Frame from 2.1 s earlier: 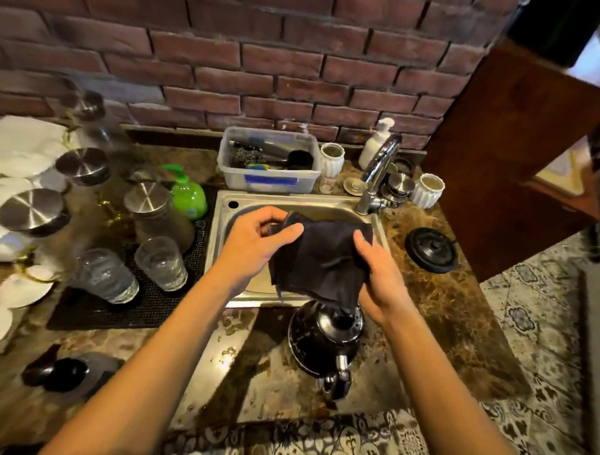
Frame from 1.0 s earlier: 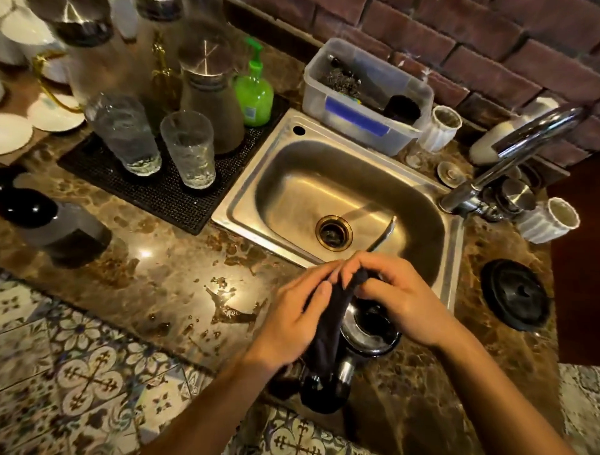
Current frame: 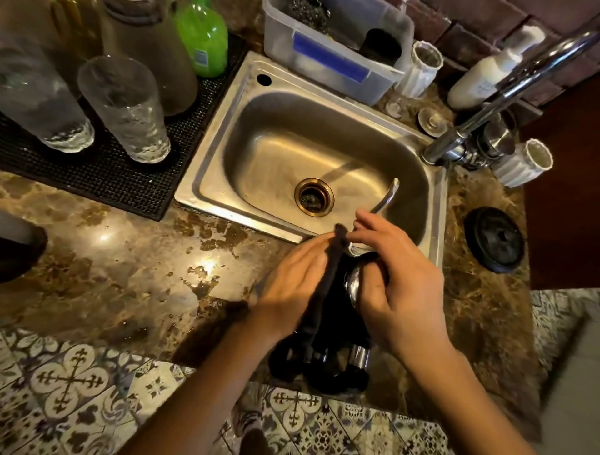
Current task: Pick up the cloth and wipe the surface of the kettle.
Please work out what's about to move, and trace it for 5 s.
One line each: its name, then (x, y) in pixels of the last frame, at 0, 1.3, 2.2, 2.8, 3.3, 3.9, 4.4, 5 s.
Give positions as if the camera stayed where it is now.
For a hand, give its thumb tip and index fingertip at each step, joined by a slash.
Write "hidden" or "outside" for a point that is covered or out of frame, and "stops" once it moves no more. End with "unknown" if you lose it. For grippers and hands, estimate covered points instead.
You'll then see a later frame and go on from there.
dark navy cloth: (323, 286) (347, 277) (336, 271) (330, 262) (300, 291) (281, 329) (411, 409) outside
left hand: (325, 257)/(340, 241) (352, 243)/(361, 265) (352, 237)/(356, 251) (344, 264)/(351, 243) (302, 266)/(319, 274) (226, 295)/(312, 303) unknown
right hand: (372, 266)/(350, 233) (377, 267)/(365, 216) (374, 265)/(360, 216) (376, 267)/(358, 223) (373, 266)/(352, 228) (380, 267)/(349, 269) unknown

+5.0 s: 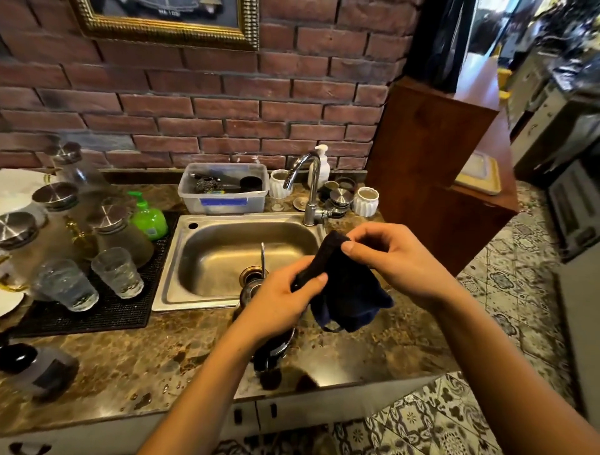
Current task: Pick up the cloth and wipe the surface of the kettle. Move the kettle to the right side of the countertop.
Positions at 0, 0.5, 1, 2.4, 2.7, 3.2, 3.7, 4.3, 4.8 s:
dark navy cloth: (347, 286) (383, 277) (376, 278) (374, 323) stops
black gooseneck kettle: (267, 338) (267, 338) (267, 338) (267, 338) (267, 338) (267, 338) (260, 316) (283, 304) (343, 268)
left hand: (324, 275)/(332, 273) (367, 266)/(374, 266) (368, 267)/(373, 265) (371, 345)/(370, 338) (331, 301)/(332, 291) (222, 298)/(228, 296) (222, 323)/(236, 329) (243, 314)/(257, 319) (306, 282)/(318, 286)
right hand: (344, 244)/(343, 253) (418, 248)/(405, 236) (411, 266)/(408, 262) (397, 337)/(385, 333) (344, 321)/(337, 316) (268, 333)/(260, 333) (256, 336)/(248, 336) (282, 324)/(272, 325) (355, 282)/(344, 284)

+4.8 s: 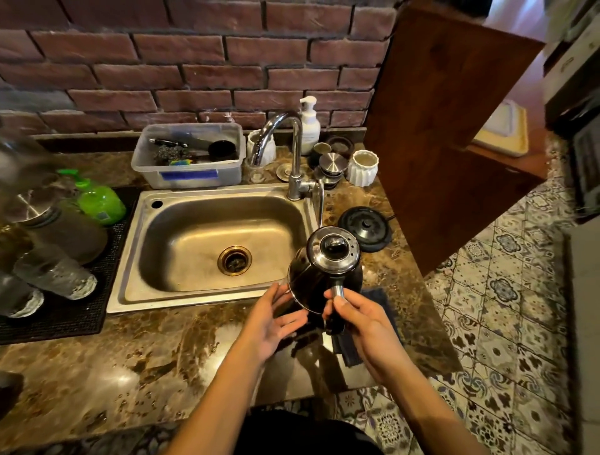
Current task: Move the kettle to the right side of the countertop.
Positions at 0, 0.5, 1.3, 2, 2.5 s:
black gooseneck kettle: (325, 267) (372, 226) (376, 211) (373, 203) (372, 213)
left hand: (280, 285)/(295, 287) (330, 242)/(345, 243) (348, 219)/(356, 222) (346, 212)/(353, 215) (347, 220)/(354, 222)
right hand: (335, 299)/(322, 297) (392, 238)/(379, 248) (403, 205)/(391, 215) (398, 193)/(389, 197) (396, 213)/(384, 214)

